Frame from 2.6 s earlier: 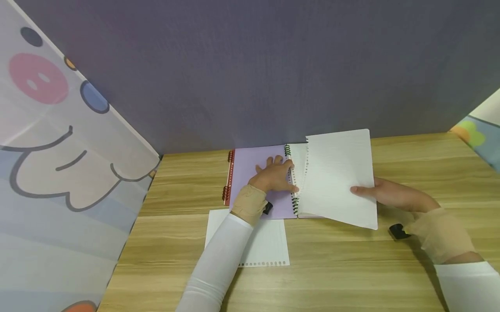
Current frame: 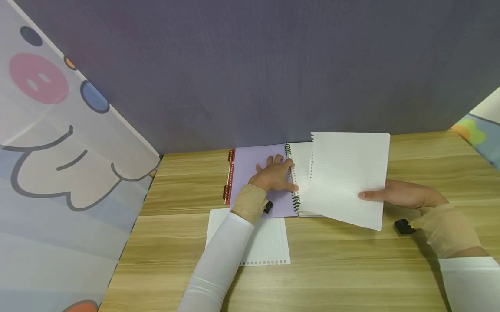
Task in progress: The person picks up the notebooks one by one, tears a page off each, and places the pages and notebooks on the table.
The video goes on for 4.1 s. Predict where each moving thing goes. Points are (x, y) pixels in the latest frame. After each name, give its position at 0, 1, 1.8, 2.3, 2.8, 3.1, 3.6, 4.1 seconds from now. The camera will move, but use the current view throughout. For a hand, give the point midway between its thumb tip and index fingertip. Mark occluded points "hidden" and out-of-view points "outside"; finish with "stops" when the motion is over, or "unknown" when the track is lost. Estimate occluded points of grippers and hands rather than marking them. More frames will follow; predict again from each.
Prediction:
large white lined page: (346, 179) (350, 179) (352, 179) (354, 182) (361, 182) (365, 183) (355, 184) (351, 178)

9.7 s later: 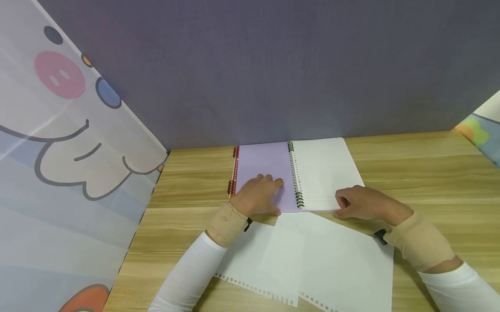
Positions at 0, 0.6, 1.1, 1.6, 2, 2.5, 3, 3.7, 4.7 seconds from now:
purple spiral notebook: (296, 175) (296, 174) (296, 174) (296, 174) (298, 173) (302, 172) (317, 172) (324, 172) (329, 168)
left hand: (281, 203) (284, 206) (289, 208) (292, 198) (268, 180) (258, 171) (278, 157) (306, 173) (303, 207)
right hand: (345, 216) (345, 216) (345, 215) (344, 215) (345, 216) (345, 216) (345, 216) (344, 210) (359, 164)

